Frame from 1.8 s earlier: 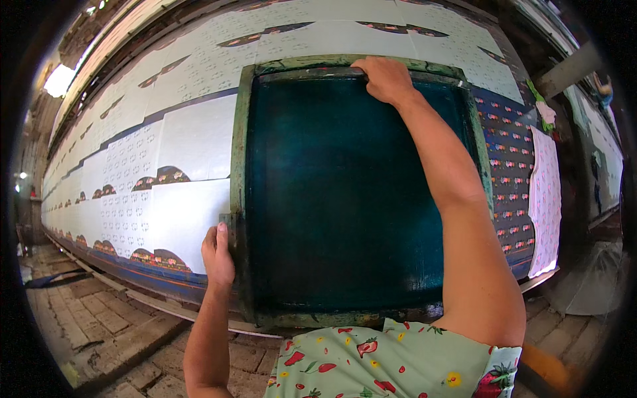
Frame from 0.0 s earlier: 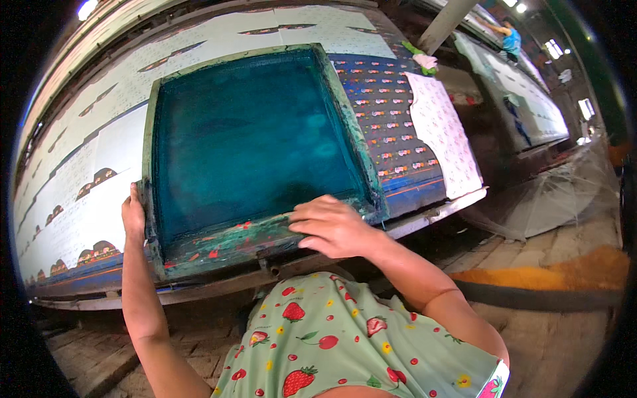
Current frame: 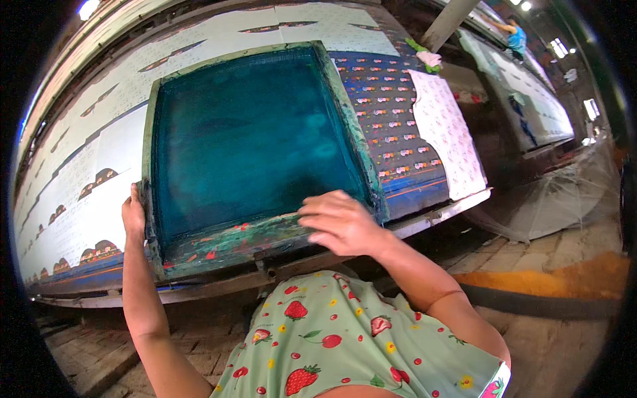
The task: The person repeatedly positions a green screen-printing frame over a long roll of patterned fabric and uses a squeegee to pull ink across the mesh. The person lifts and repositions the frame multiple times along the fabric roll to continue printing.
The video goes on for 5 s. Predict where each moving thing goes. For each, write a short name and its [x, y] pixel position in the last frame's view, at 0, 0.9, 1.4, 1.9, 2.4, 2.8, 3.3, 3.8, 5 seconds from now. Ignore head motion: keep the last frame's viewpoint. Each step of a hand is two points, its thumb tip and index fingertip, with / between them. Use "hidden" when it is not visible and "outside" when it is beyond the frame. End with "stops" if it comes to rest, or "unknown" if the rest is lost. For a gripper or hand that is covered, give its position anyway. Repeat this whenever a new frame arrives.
green screen-printing frame: [251, 149] [247, 137] [268, 121] [376, 110] [416, 104] [431, 100] [460, 117] [522, 154] [472, 50]
long paint-stained squeegee: [267, 239] [265, 227] [302, 208] [477, 191] [501, 189] [510, 185] [484, 198] [506, 226] [464, 105]
left hand: [133, 182]/[142, 199] [131, 185]/[146, 196] [129, 176]/[142, 194] [139, 161]/[178, 169] [217, 162]/[236, 168] [238, 150]/[248, 163] [340, 113]/[360, 130] [462, 116]/[458, 132] [404, 14]/[404, 30]
right hand: [310, 239]/[306, 223] [389, 158]/[377, 150] [442, 131]/[411, 113] [493, 139]/[474, 123] [522, 143]/[503, 126] [530, 152]/[522, 130] [546, 183]/[547, 162] [585, 237]/[591, 227] [551, 139]/[550, 126]

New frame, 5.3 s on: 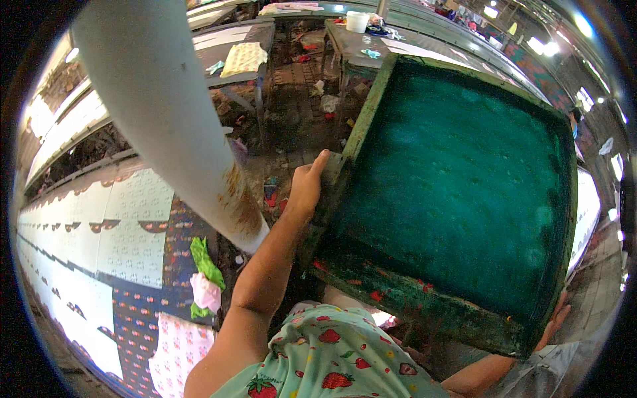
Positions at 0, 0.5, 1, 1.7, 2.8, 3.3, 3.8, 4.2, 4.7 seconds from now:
green screen-printing frame: [458, 194] [442, 113] [383, 50] [270, 45] [247, 40] [262, 27] [259, 18] [261, 14] [265, 6]
long paint-stained squeegee: [416, 301] [418, 200] [388, 130] [299, 77] [277, 58] [279, 44] [275, 29] [275, 22] [280, 13]
left hand: [324, 150]/[334, 171] [324, 100]/[333, 114] [260, 73]/[275, 82] [181, 96]/[189, 105] [175, 77]/[180, 88] [183, 60]/[185, 68] [198, 51]/[197, 58] [208, 39]/[208, 47] [222, 19]/[223, 26]
right hand: [549, 322]/[559, 297] [553, 242]/[562, 214] [525, 128]/[525, 106] [352, 41]/[346, 31] [298, 25]/[287, 30] [311, 13]/[305, 17] [300, 2]/[295, 6] [298, 1]/[293, 5] outside

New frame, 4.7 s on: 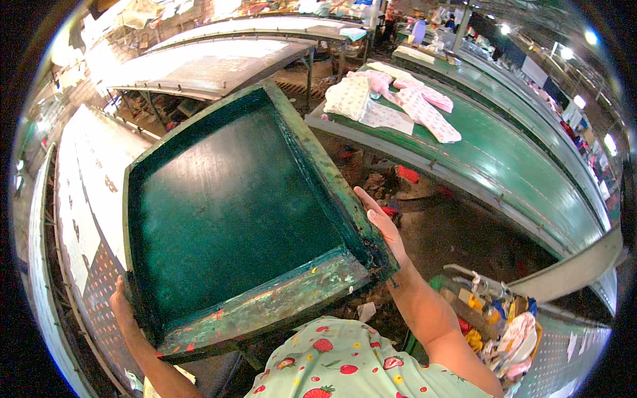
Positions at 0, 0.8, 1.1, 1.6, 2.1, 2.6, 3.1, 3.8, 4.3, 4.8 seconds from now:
green screen-printing frame: [239, 217] [231, 183] [224, 186] [212, 228] [202, 235] [147, 219] [152, 201] [153, 202] [158, 199] [158, 199]
long paint-stained squeegee: [269, 303] [282, 210] [283, 191] [275, 202] [243, 191] [183, 171] [178, 158] [178, 158] [176, 156] [170, 162]
left hand: [118, 277]/[131, 284] [151, 288]/[162, 290] [171, 310]/[181, 312] [263, 355]/[263, 353] [287, 320]/[290, 325] [191, 263]/[198, 276] [184, 232]/[189, 243] [186, 228]/[194, 242] [177, 220]/[189, 228] [175, 222]/[188, 231]
right hand: [368, 210]/[353, 188] [306, 111]/[293, 112] [284, 107]/[269, 112] [231, 131]/[217, 144] [183, 151]/[175, 168] [140, 156]/[140, 172] [143, 149]/[143, 159] [146, 151]/[140, 157] [174, 148]/[171, 153] [165, 156]/[165, 162]

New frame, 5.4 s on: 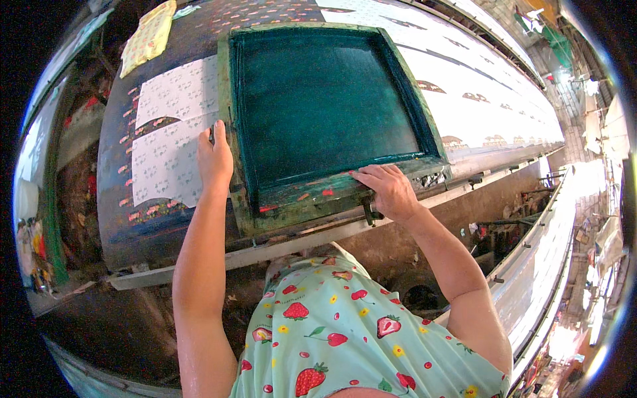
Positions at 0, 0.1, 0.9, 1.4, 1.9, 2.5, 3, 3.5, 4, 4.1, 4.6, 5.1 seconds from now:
green screen-printing frame: [323, 114] [323, 114] [323, 114] [323, 114] [323, 114] [323, 114] [323, 114] [323, 114] [325, 106] [321, 109] [326, 104] [412, 87]
long paint-stained squeegee: [350, 182] [349, 173] [312, 48] [310, 32] [312, 32] [336, 110] [357, 177] [390, 178] [354, 189] [354, 193] [364, 193] [445, 152]
left hand: [220, 122]/[208, 129] [218, 123]/[207, 129] [206, 147]/[179, 147] [208, 147]/[182, 146] [207, 149]/[185, 150] [212, 128]/[206, 143] [206, 123]/[200, 139] [194, 131]/[186, 152] [190, 141]/[174, 157] [187, 145]/[176, 159] [173, 148]/[174, 170] [272, 76]/[269, 93]
right hand: [374, 187]/[355, 173] [370, 174]/[350, 160] [315, 52]/[304, 45] [319, 38]/[306, 30] [317, 37]/[306, 29] [348, 111]/[334, 105] [369, 182]/[357, 171] [405, 198]/[397, 176] [428, 135]/[426, 118] [433, 133]/[427, 122] [460, 119]/[439, 107] [500, 106]/[486, 94]

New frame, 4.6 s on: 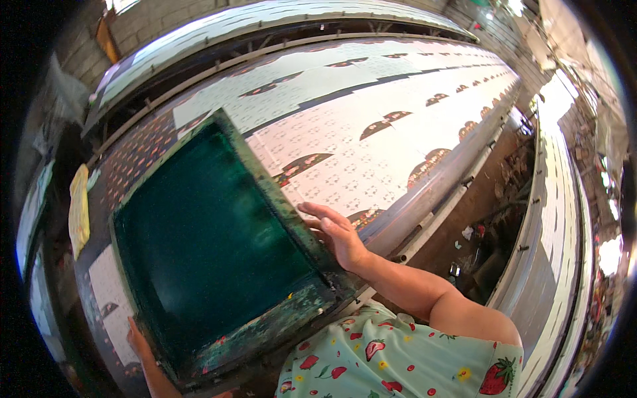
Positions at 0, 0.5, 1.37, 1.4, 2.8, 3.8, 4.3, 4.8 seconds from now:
green screen-printing frame: [209, 249] [278, 185] [397, 134] [399, 131] [400, 140] stops
long paint-stained squeegee: [267, 328] [342, 250] [455, 177] [455, 174] [445, 166] [394, 119] [368, 96] [359, 86]
left hand: [129, 316]/[140, 327] [139, 271]/[157, 267] [334, 174]/[326, 183] [338, 171]/[329, 179] [361, 160]/[351, 171] [360, 168]/[344, 177] [355, 177]/[340, 188] [355, 182]/[339, 192]
right hand: [324, 220]/[303, 207] [399, 139]/[379, 130] [471, 117]/[455, 115] [472, 116]/[456, 114] [455, 162]/[447, 160] [398, 121]/[387, 116] [372, 98]/[361, 93] [365, 87]/[354, 84]

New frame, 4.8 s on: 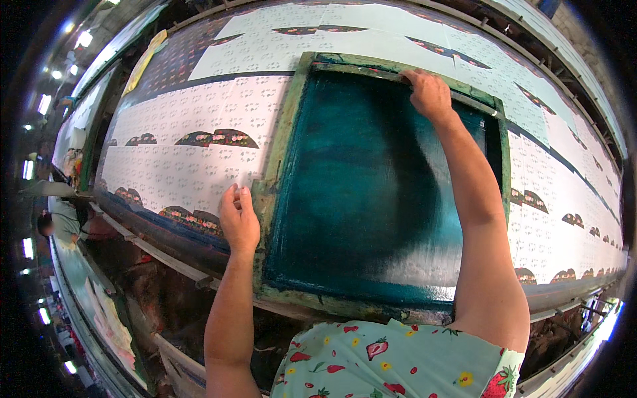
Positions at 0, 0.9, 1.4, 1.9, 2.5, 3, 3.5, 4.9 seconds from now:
green screen-printing frame: [383, 187] [383, 187] [383, 187] [383, 187] [412, 196] [395, 181] [394, 192] [394, 192]
long paint-stained squeegee: [408, 80] [399, 171] [377, 280] [378, 297] [384, 288] [394, 311] [383, 288] [409, 126]
left hand: [244, 188]/[236, 185] [250, 177]/[251, 180] [258, 165]/[263, 172] [266, 160]/[264, 167] [243, 166]/[240, 171] [247, 171]/[244, 167] [253, 156]/[247, 165] [247, 163]/[241, 148]
right hand: [418, 86]/[403, 73] [413, 176]/[398, 165] [394, 290]/[381, 274] [357, 310]/[374, 288] [480, 312]/[485, 304] [423, 331]/[423, 320] [395, 302]/[386, 282] [429, 134]/[414, 122]

